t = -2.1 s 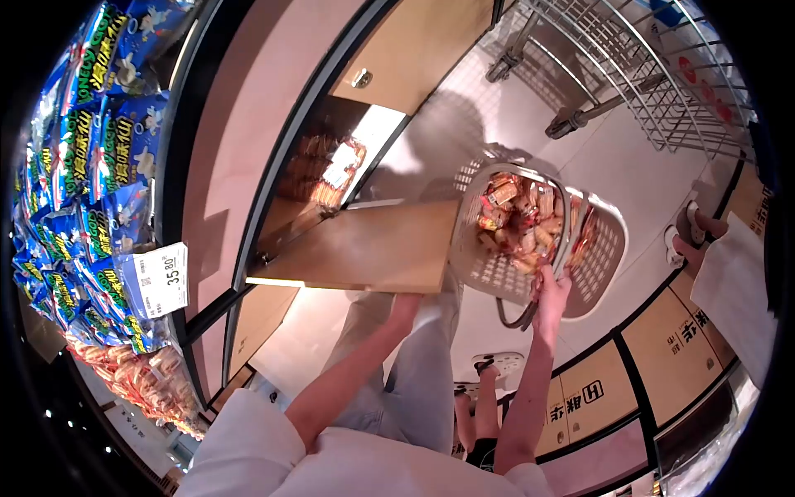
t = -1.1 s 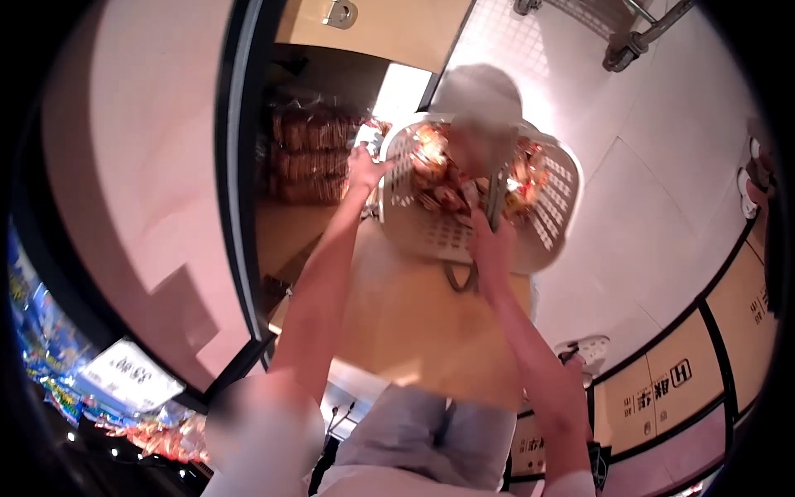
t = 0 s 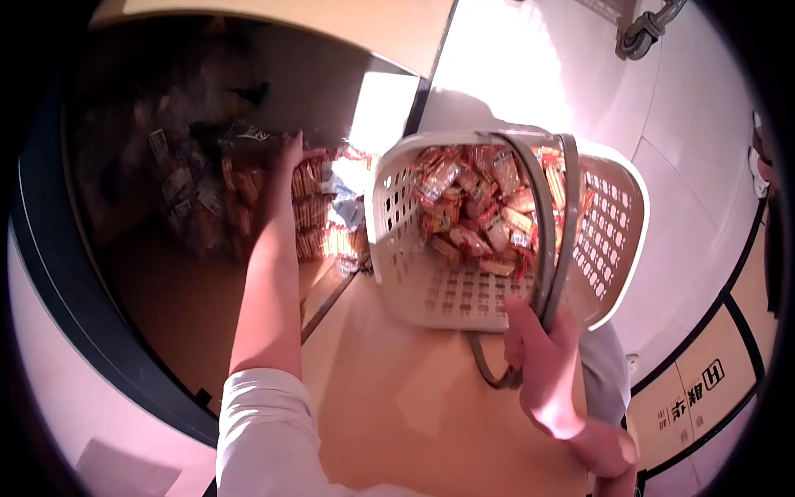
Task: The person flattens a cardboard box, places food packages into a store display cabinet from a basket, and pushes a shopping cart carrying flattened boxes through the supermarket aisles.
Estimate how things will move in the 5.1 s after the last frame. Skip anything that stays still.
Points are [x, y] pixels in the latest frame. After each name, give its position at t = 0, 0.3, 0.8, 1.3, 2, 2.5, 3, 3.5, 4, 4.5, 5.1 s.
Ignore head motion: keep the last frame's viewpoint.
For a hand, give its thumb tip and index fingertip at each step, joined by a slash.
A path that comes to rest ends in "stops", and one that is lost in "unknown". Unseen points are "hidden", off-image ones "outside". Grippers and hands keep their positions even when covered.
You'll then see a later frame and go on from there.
beige plastic basket of snack packets: [507, 230] [516, 263] [501, 285] [526, 453] [284, 317] [241, 184] [266, 190] [251, 229] [227, 257] stops
large clear bag of red-wrapped snacks: [298, 201] [277, 234] [239, 367] [256, 464] [201, 370] [254, 334] [290, 339] [309, 365] [334, 408] [280, 353] [253, 177]
left hand: [320, 151]/[297, 137] [303, 188]/[283, 186] [236, 344]/[237, 349] [374, 398]/[375, 369] [237, 351]/[226, 345] [221, 341]/[226, 336] [238, 372]/[242, 368] [267, 403]/[259, 403] [249, 445]/[262, 440] [242, 393]/[244, 371] [263, 290]/[260, 288]
right hand: [516, 293]/[525, 332] [525, 288]/[532, 320] [479, 256]/[480, 280] [439, 320]/[443, 295] [265, 249]/[272, 286] [176, 222]/[179, 213] [294, 256]/[291, 224] [278, 92]/[287, 70] [415, 277]/[426, 279] [317, 312]/[323, 223] [262, 179]/[274, 145]

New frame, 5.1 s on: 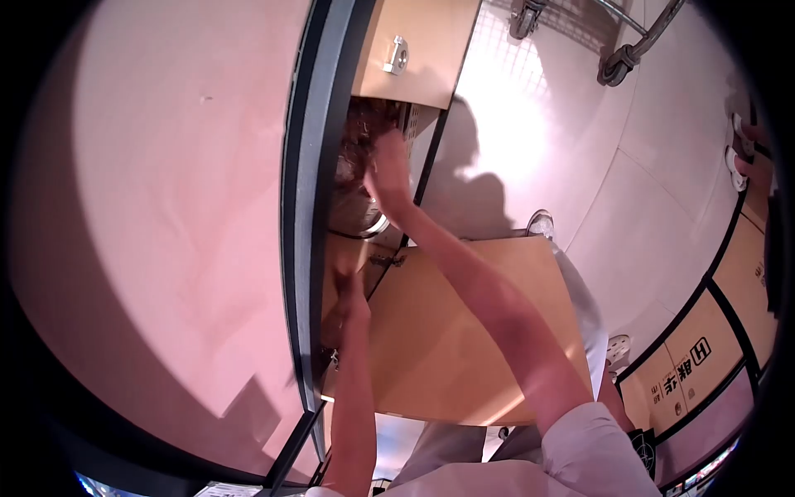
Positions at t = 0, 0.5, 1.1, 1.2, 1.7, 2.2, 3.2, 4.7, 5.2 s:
large clear bag of red-wrapped snacks: [356, 155] [380, 146] hidden hidden hidden hidden hidden hidden hidden
left hand: [337, 259]/[326, 261] [469, 431]/[467, 413] [404, 352]/[382, 304] [442, 364]/[449, 343] [419, 485]/[425, 482] [424, 481]/[428, 479] [372, 484]/[375, 483] [378, 489]/[379, 488] [358, 490]/[360, 490]
right hand: [362, 159]/[375, 134] [408, 199]/[415, 172] [533, 210]/[492, 198] [411, 189]/[408, 171] [308, 393]/[328, 376] [309, 476]/[315, 468] [325, 488]/[325, 484] [338, 478]/[338, 477] [344, 479]/[345, 478]

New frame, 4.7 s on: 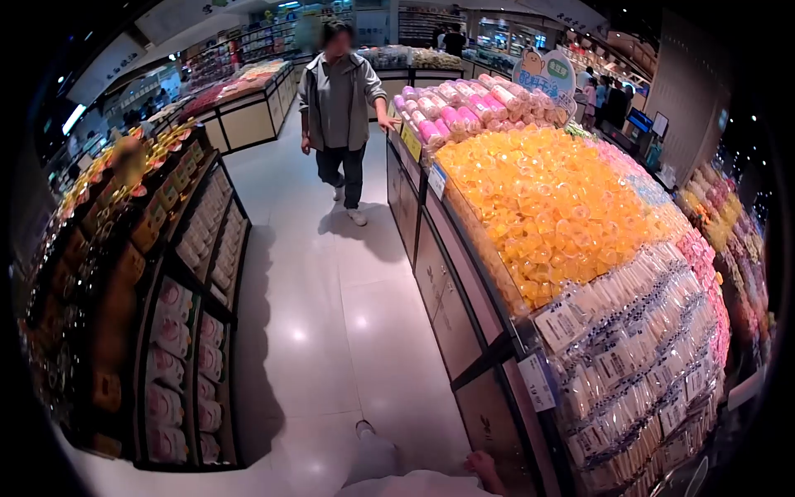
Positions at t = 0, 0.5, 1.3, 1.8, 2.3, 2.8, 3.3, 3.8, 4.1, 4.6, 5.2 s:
left hand: [326, 489]/[328, 491] [322, 299]/[318, 301] [338, 214]/[336, 217] [348, 218]/[345, 221] [350, 215]/[349, 216] [411, 291]/[410, 290] [465, 434]/[465, 435] [471, 442]/[468, 437] outside outside outside
right hand: [465, 460]/[465, 462] [421, 405]/[421, 411] [381, 124]/[380, 139] [334, 278]/[325, 284] [393, 248]/[391, 250] [393, 389]/[388, 392] [404, 488]/[394, 490] outside outside unknown

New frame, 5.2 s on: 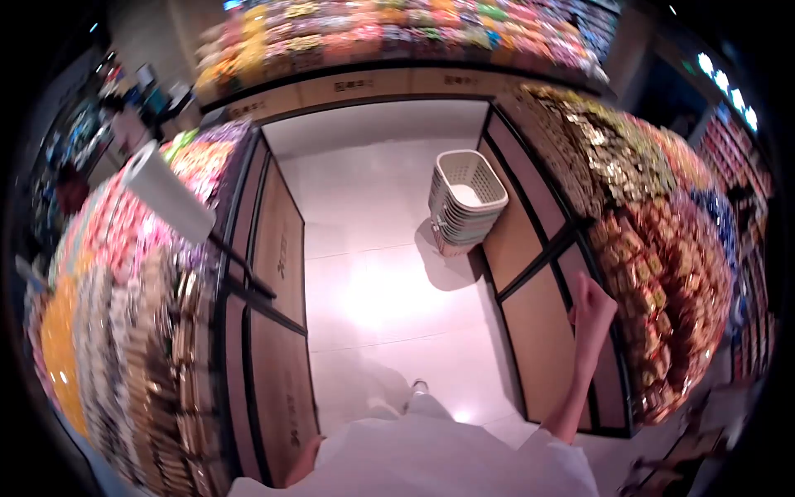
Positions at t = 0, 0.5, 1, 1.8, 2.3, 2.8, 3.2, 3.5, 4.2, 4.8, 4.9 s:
stack of empty beige baskets: [466, 199] [466, 199] [469, 193] [470, 182] [455, 175] [455, 175] [455, 175] [455, 175] [455, 175] hidden hidden
left hand: [331, 439]/[331, 437] [424, 210]/[434, 205] [446, 177]/[452, 179] [423, 113]/[424, 115] outside [491, 76]/[491, 78] [499, 89]/[500, 91] [516, 85]/[515, 86] [534, 74]/[535, 76] [546, 76]/[547, 77] [554, 73]/[554, 75]
right hand: [596, 292]/[584, 296] [488, 277]/[492, 281] [384, 288]/[380, 292] [443, 144]/[442, 146] [422, 141]/[421, 145] [497, 104]/[496, 107] [489, 115]/[487, 115] [478, 92]/[475, 92] [559, 93]/[557, 95] [506, 83]/[505, 83] [504, 80]/[503, 79]

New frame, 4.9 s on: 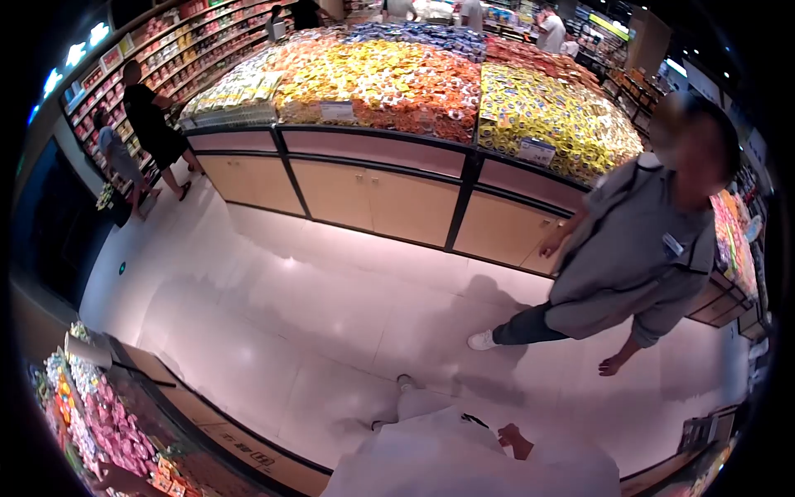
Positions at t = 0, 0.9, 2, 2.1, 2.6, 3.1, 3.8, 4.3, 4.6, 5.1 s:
left hand: [277, 407]/[274, 404] [300, 454]/[302, 453] [160, 368]/[163, 370] [157, 366]/[161, 369] [119, 323]/[122, 326] [109, 316]/[113, 319] [88, 339]/[90, 340] [43, 366]/[42, 367] unknown
right hand: [493, 430]/[495, 435] [310, 368]/[315, 369] [171, 303]/[177, 302] [172, 297]/[177, 297] [129, 281]/[129, 282] [117, 260]/[119, 260] [77, 309]/[78, 311] [70, 329]/[71, 329] [66, 355]/[67, 354] [58, 402]/[59, 402]

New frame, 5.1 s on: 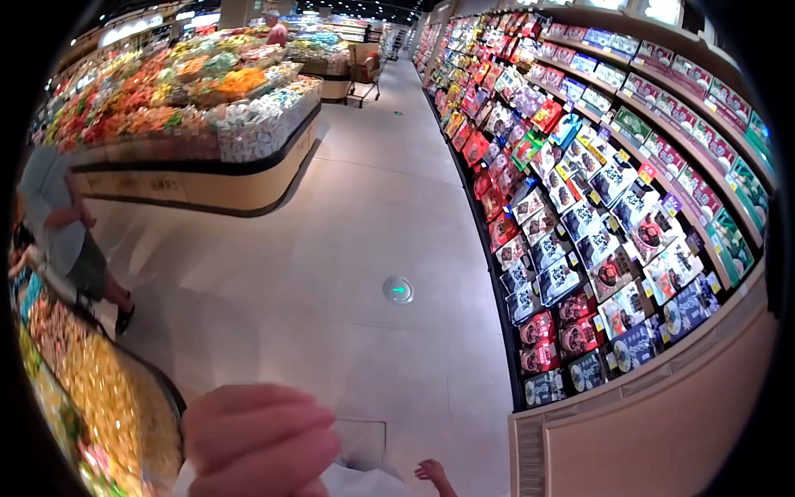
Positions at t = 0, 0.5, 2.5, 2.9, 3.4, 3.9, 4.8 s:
left hand: outside [367, 211]/[366, 211] [358, 97]/[358, 98] [344, 90]/[344, 91] [344, 77]/[344, 77] [356, 67]/[353, 67] [367, 64]/[366, 65]
right hand: [420, 462]/[418, 463] [441, 319]/[440, 322] [401, 118]/[401, 119] [375, 79]/[375, 81] [371, 68]/[374, 70] [377, 70]/[379, 71] [386, 69]/[387, 69]

